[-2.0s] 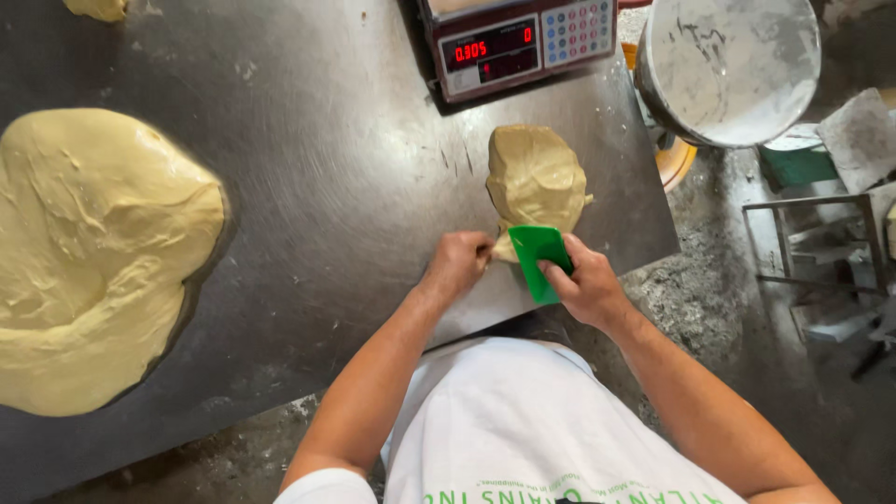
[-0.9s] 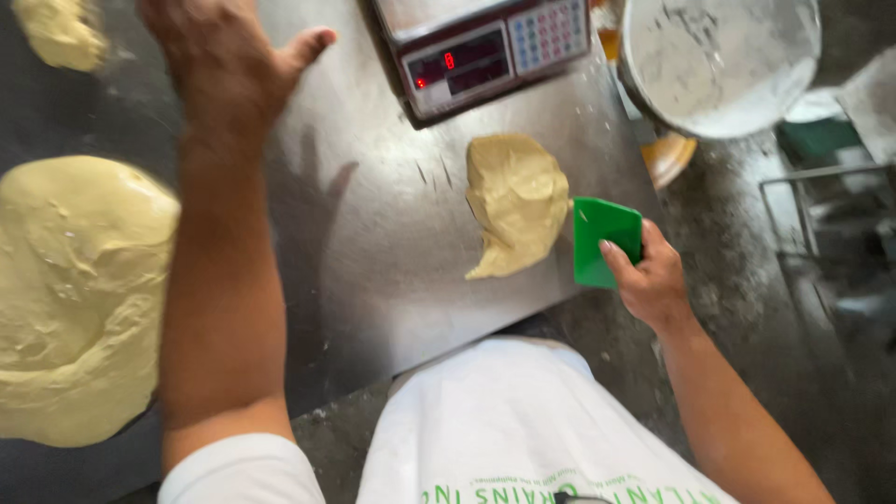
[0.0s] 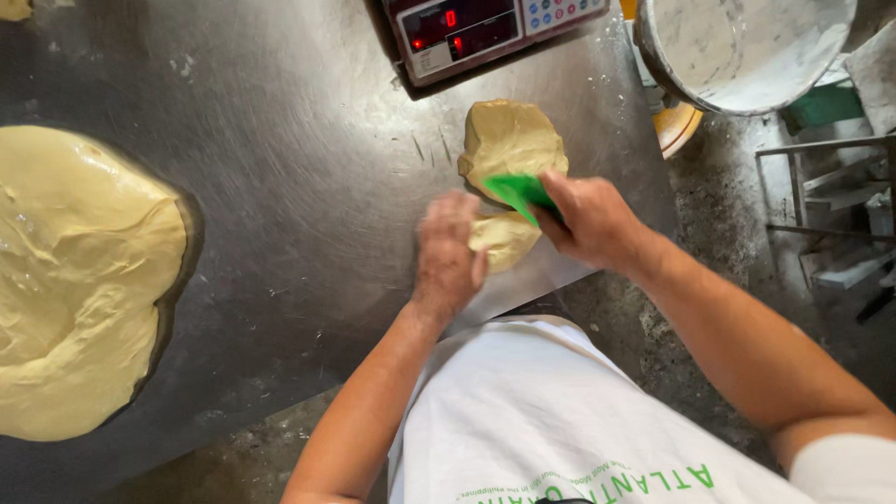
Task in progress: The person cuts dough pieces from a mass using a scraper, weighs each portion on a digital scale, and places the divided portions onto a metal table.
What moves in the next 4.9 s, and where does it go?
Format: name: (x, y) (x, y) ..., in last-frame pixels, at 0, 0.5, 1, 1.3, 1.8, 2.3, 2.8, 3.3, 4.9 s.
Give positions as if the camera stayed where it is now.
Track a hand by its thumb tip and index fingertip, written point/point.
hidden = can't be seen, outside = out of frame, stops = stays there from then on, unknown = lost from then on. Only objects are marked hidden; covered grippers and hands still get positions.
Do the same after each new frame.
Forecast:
green plastic dough scraper: (524, 196) (584, 220) (678, 222) (581, 228) (462, 154) (580, 188) (581, 237) (548, 208) (554, 139)
flat piece of dough: (512, 144) (512, 144) (512, 144) (512, 144) (527, 156) (524, 155) (524, 155) (524, 155) (510, 170)
lumpy dough portion: (501, 239) (482, 87) outside stops
left hand: (488, 255)/(465, 204) (471, 116)/(458, 79) (505, 137)/(474, 113) (492, 192)/(479, 179) (460, 182)/(453, 173) outside (483, 154)/(470, 129) (466, 120)/(448, 104) (490, 116)/(485, 87)
right hand: (528, 209)/(533, 183) (581, 223)/(585, 205) (670, 221)/(680, 207) (586, 233)/(597, 213) (473, 172)/(481, 149) (582, 191)/(578, 168) (582, 243)/(583, 223) (553, 212)/(554, 190) (559, 137)/(572, 115)

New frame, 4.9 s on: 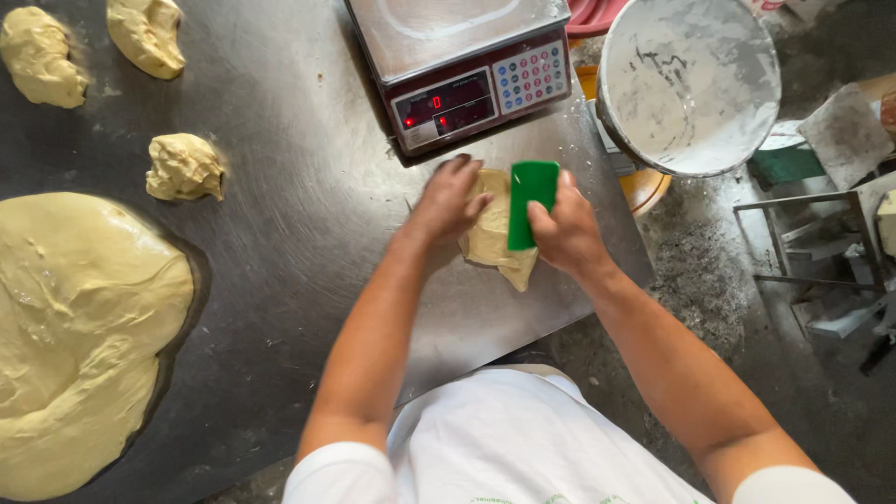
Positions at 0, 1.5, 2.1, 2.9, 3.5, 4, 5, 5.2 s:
green plastic dough scraper: (531, 204) (599, 229) (521, 266) (492, 229) (548, 234) (580, 223) (487, 193) (492, 218)
flat piece of dough: (494, 231) (514, 232) (506, 222) (496, 222) stops
dough portion: hidden (446, 10) (446, 10) (446, 10) (381, 37) hidden hidden hidden
dough portion: hidden hidden hidden hidden hidden hidden (475, 211) (444, 158)
left hand: (474, 186)/(469, 163) (427, 21)/(412, 49) (479, 248)/(468, 241) (380, 94)/(377, 60) (405, 8)/(371, 19) (331, 50)/outside (471, 241)/(465, 194) (453, 182)/(439, 123)
right hand: (534, 203)/(544, 184) (597, 230)/(602, 221) (530, 277)/(530, 255) (497, 236)/(501, 217) (548, 240)/(547, 231) (581, 228)/(589, 220) (490, 214)/(503, 195) (496, 220)/(503, 199)

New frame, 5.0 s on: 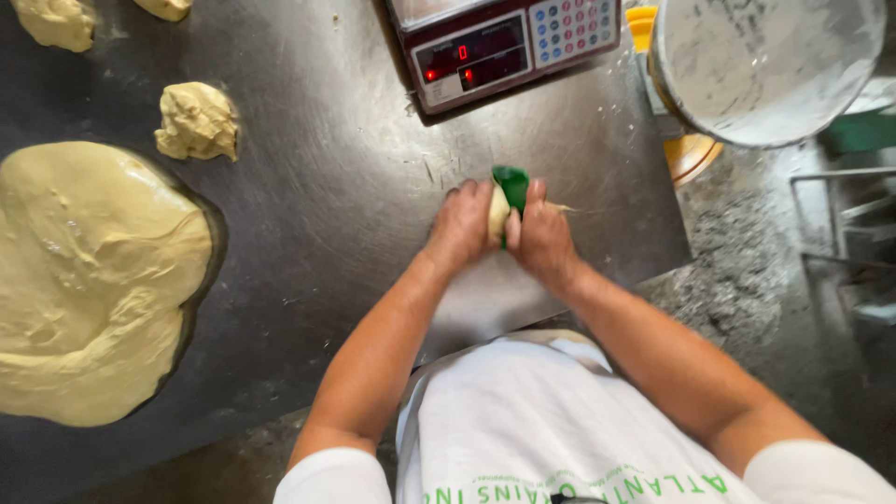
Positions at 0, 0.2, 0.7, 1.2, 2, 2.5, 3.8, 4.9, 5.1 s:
green plastic dough scraper: (511, 192) (514, 221) (625, 234) (584, 252) (486, 44) outside (597, 142) (694, 188) (677, 213)
dough portion: (497, 211) (464, 160) outside outside outside (386, 22) outside outside outside
left hand: (493, 242)/(487, 192) (473, 185)/(458, 121) (444, 74)/(416, 74) (492, 231)/(487, 221) (394, 26)/(392, 17) (400, 51)/(402, 52) (421, 27)/(411, 10) (534, 182)/(480, 131) (484, 37)/outside
right hand: (513, 215)/(528, 194) (519, 224)/(527, 200) (622, 241)/(629, 228) (584, 260)/(593, 244) (493, 55)/(503, 21) outside (598, 153)/(606, 140) (699, 192)/(706, 186) (684, 216)/(688, 214)

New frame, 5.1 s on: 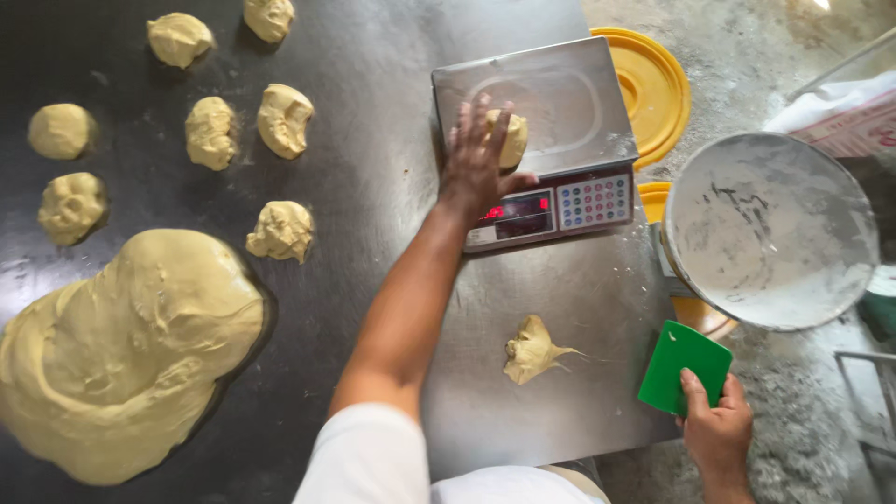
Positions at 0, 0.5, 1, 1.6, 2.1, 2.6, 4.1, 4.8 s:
green plastic dough scraper: (683, 370) (654, 355) (645, 388) (515, 341) (560, 313) (442, 339) (298, 198) (341, 260)
flat piece of dough: (532, 350) (532, 350) (532, 350) (502, 339) (482, 64) stops
dough portion: (504, 139) (432, 234) hidden hidden hidden hidden hidden hidden
left hand: (536, 185)/(504, 108) (468, 212)/(439, 207) (359, 171)/(328, 146) (500, 351)/(491, 307) (587, 215)/(554, 126) outside/(93, 455) (241, 280)/(198, 243) (304, 368)/(301, 320)
right hand: (689, 374)/(693, 373) (658, 358)/(661, 354) (649, 396)/(650, 382) (514, 346)/(517, 334) (561, 323)/(574, 310) (422, 324)/(421, 301) (298, 207)/(297, 195) (352, 268)/(351, 253)

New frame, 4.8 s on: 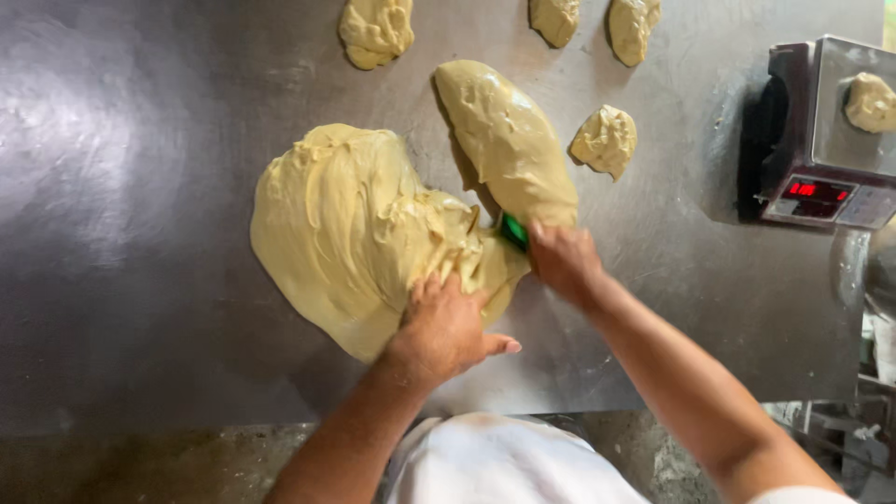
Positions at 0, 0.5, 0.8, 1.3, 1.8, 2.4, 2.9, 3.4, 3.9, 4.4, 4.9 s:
green plastic dough scraper: (514, 231) (578, 283) (589, 228) (873, 390) (813, 404) (634, 337) (693, 372) (768, 421) (708, 404) (722, 398) (741, 403)
flat piece of dough: (871, 102) (871, 102) (871, 102) (871, 102) (871, 102) (871, 102) (871, 102) (871, 102) (871, 102) (820, 151) (718, 80)
long slab of dough: (507, 144) (516, 180) (546, 222) (829, 429) (739, 373) stops
small wedge of dough: hidden hidden hidden hidden hidden (625, 353) (791, 206) (814, 192) (814, 192) hidden hidden
left hand: (513, 348)/(487, 288) (510, 148)/(465, 54) (546, 185)/(546, 173) (841, 427)/(815, 383) (622, 382)/(607, 341) (625, 359)/(621, 342) (789, 189)/(765, 162) (646, 311)/(640, 287) (668, 318)/(653, 290) (791, 187)/(795, 127) (706, 146)/(680, 106)
right hand: (527, 244)/(528, 228) (583, 274)/(591, 266) (569, 228)/(556, 205) (856, 410)/(863, 387) (806, 422)/(814, 427) (637, 356)/(650, 342) (701, 378)/(697, 359) (768, 420)/(768, 406) (712, 408)/(710, 390) (726, 402)/(717, 388) (748, 409)/(737, 395)

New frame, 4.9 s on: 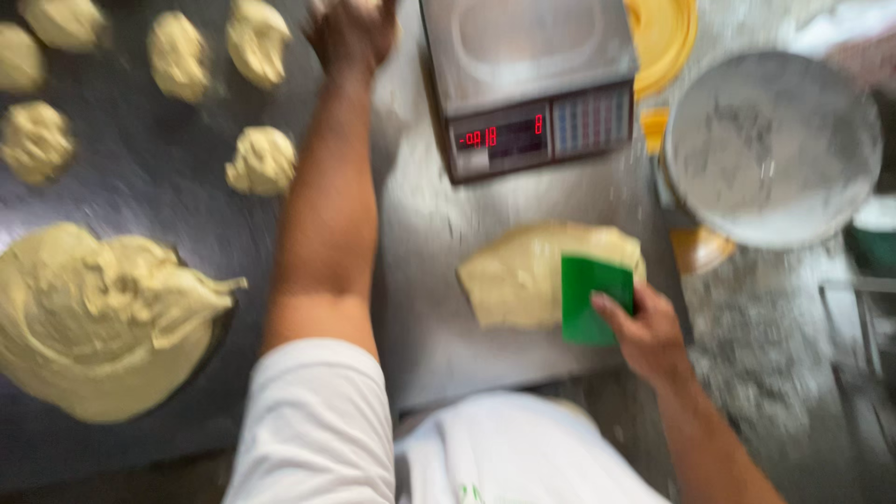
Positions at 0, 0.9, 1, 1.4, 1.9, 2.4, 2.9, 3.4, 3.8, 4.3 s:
green plastic dough scraper: (596, 298) (507, 263) (504, 288) (551, 300) (624, 319) (515, 276) (506, 265) (626, 315) (593, 335) (514, 289)
flat piece of dough: (364, 8) (321, 81) stops
squarish dough portion: hidden (483, 301) (485, 299) (478, 100) (492, 62) stops
left hand: (415, 66)/(370, 47) (498, 329)/(471, 265) (491, 320)/(477, 274) (476, 120)/(454, 40) (520, 245)/(516, 225) (489, 260)/(491, 252) (468, 105)/(460, 104) (527, 271)/(497, 260) (492, 219)/(474, 211) (477, 275)/(477, 270)
right hand: (599, 302)/(597, 290) (516, 273)/(523, 249) (507, 293)/(515, 269) (550, 301)/(555, 284) (620, 317)/(627, 304) (517, 278)/(535, 259) (508, 266)/(516, 251) (621, 311)/(630, 302) (590, 336)/(598, 317) (517, 295)/(528, 277)

